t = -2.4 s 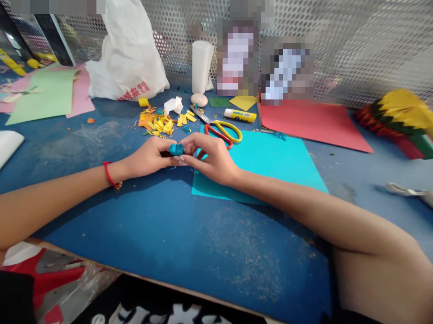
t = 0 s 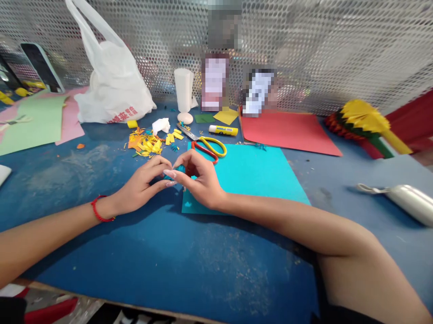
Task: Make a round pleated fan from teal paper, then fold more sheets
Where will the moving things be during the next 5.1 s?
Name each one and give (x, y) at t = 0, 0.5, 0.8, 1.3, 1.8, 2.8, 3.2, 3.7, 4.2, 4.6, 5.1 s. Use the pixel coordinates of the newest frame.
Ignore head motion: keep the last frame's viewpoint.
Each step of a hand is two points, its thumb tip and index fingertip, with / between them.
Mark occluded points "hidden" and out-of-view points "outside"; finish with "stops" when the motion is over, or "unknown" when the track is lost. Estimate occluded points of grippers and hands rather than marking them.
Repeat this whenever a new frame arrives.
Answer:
teal pleated paper strip: (169, 176) (173, 174) (170, 172) (166, 168) (164, 166) (170, 181) (171, 180) (162, 179) (164, 185) (162, 187) (169, 184)
teal pleated paper strip: (170, 175) (175, 173) (172, 171) (168, 168) (166, 165) (172, 180) (172, 179) (164, 177) (165, 182) (164, 184) (170, 182)
left hand: (174, 181)/(173, 181) (169, 175)/(162, 187) (171, 172)/(158, 187) (168, 163)/(158, 181) (164, 168)/(159, 177) (169, 186)/(156, 186) (169, 184)/(157, 187) (162, 172)/(145, 181) (166, 192)/(172, 184) (170, 194)/(168, 183) (171, 182)/(168, 176)
right hand: (163, 174)/(177, 171) (164, 178)/(181, 179) (162, 183)/(169, 172) (169, 175)/(163, 162) (170, 168)/(166, 164) (175, 184)/(183, 180) (174, 183)/(184, 181) (163, 190)/(175, 189) (167, 199)/(161, 199) (164, 205)/(170, 199) (174, 179)/(158, 174)

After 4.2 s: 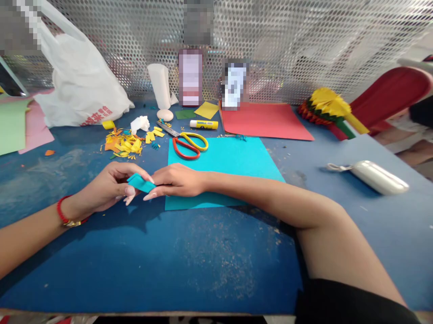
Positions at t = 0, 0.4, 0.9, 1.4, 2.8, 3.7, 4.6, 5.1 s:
teal pleated paper strip: (141, 184) (138, 187) (148, 183) (145, 179) (149, 176) (134, 172) (144, 180) (146, 177)
teal pleated paper strip: (142, 182) (140, 184) (149, 181) (145, 178) (149, 170) (134, 170) (143, 177) (146, 176)
left hand: (139, 191)/(148, 182) (144, 193)/(143, 182) (150, 181)/(147, 175) (154, 188)/(151, 190) (156, 185)/(153, 188) (131, 172)/(134, 176) (157, 189)/(128, 197) (160, 192)/(135, 201)
right hand: (147, 199)/(142, 200) (143, 205)/(150, 199) (150, 177)/(136, 174) (149, 180)/(135, 180) (138, 174)/(146, 170) (142, 169)/(157, 168) (141, 189)/(133, 178) (139, 189)/(137, 173)

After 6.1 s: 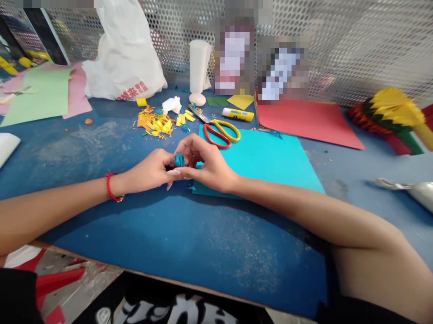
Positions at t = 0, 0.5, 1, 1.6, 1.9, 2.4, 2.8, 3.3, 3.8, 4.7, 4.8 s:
teal pleated paper strip: (179, 161) (180, 159) (153, 131) (183, 176) (185, 175) (185, 172) (185, 172) (186, 164) (188, 167) (186, 176) (186, 176)
teal pleated paper strip: (181, 158) (183, 157) (189, 144) (182, 151) (185, 146) (198, 146) (189, 130) stops
yellow glue stick: (238, 114) (238, 114) (238, 114) (238, 114) (238, 114) (238, 114) (237, 114) (247, 81) (208, 134) (188, 157) (187, 159)
left hand: (194, 174)/(171, 183) (194, 176)/(172, 182) (162, 120)/(170, 143) (196, 174)/(169, 191) (189, 177)/(164, 174) (187, 175)/(188, 164) (185, 186)/(191, 164) (190, 178)/(194, 138) (189, 186)/(197, 157) (190, 185)/(183, 173) (190, 185)/(187, 170)
right hand: (167, 173)/(180, 156) (171, 167)/(183, 157) (192, 138)/(199, 140) (181, 158)/(188, 163) (178, 161)/(190, 163) (189, 151)/(194, 147) (222, 113)/(226, 103) (240, 82)/(254, 88) (202, 121)/(208, 124) (171, 158)/(182, 155) (170, 158)/(180, 155)

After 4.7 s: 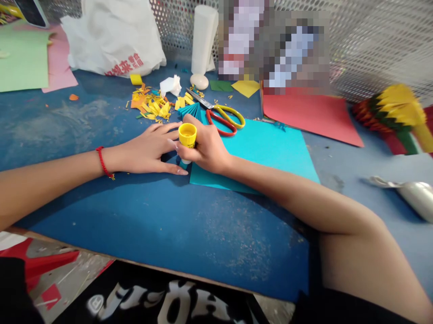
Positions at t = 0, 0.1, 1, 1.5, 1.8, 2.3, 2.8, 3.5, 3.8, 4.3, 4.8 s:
teal pleated paper strip: (183, 165) (183, 165) (182, 165) (182, 165) (183, 167) (183, 165) (185, 162) (183, 155) stops
yellow glue stick: (187, 144) (186, 146) (181, 152) (181, 148) (185, 144) (188, 141) (193, 137) (195, 126) (208, 117) (195, 129) (208, 119)
left hand: (187, 174)/(179, 161) (187, 175)/(184, 159) (184, 188)/(197, 143) (185, 184)/(198, 145) (189, 179)/(195, 144) (190, 180)/(192, 147) (190, 185)/(178, 143) (182, 163)/(170, 161) stops
right hand: (168, 144)/(180, 141) (167, 144)/(178, 141) (163, 157)/(174, 153) (164, 152)/(180, 148) (165, 147)/(176, 140) (167, 143)/(176, 137) (171, 140)/(180, 131) (176, 129)/(185, 120) (188, 115)/(198, 116) (174, 129)/(183, 121) (188, 115)/(199, 115)

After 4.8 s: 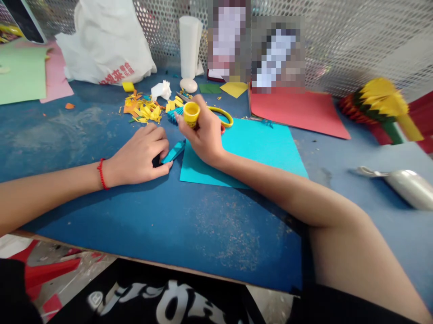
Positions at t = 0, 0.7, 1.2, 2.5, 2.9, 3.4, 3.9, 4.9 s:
teal pleated paper strip: (173, 153) (169, 154) (165, 148) (173, 168) (174, 171) (170, 170) stops
yellow glue stick: (191, 118) (178, 128) (178, 127) (162, 143) (159, 147) (170, 151) (177, 155) (159, 148)
left hand: (170, 162)/(160, 159) (168, 159)/(158, 157) (161, 150)/(153, 144) (164, 164)/(160, 158) (163, 167)/(166, 155) (162, 165)/(161, 158) (163, 165)/(160, 159) (162, 164)/(157, 158)
right hand: (175, 116)/(185, 115) (163, 128)/(181, 129) (159, 125)/(178, 125) (146, 150)/(159, 144) (146, 154)/(153, 150) (160, 157)/(166, 154) (170, 160)/(179, 162) (143, 158)/(155, 151)

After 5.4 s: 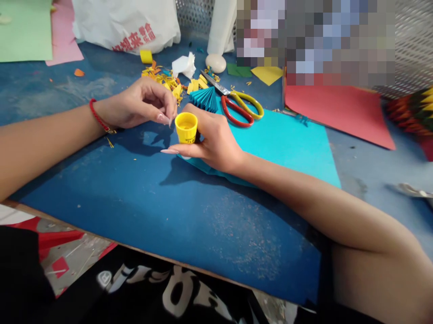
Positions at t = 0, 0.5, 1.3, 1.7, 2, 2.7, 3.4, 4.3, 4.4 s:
teal pleated paper strip: (194, 163) (194, 163) (186, 122) (185, 116) (181, 115) (178, 110) (178, 116) (172, 104) (173, 101)
teal pleated paper strip: (204, 99) (204, 99) (204, 99) (204, 99) (204, 99) (204, 99) (204, 99) (195, 84) (198, 79)
yellow glue stick: (186, 134) (182, 129) (233, 81) (255, 48) outside (270, 51) (276, 45) stops
left hand: (173, 123)/(168, 122) (168, 118)/(165, 112) (188, 122)/(183, 113) (187, 118)/(180, 115) (183, 115)/(182, 114) (181, 103)/(181, 113) (184, 106)/(187, 113) (185, 103)/(184, 90) (183, 104)/(179, 96)
right hand: (158, 153)/(168, 132) (158, 150)/(165, 133) (232, 68)/(224, 80) (236, 61)/(234, 34) (275, 44)/outside (257, 89)/(253, 61) (240, 91)/(239, 74) (188, 101)/(197, 88) (189, 87)/(202, 90)

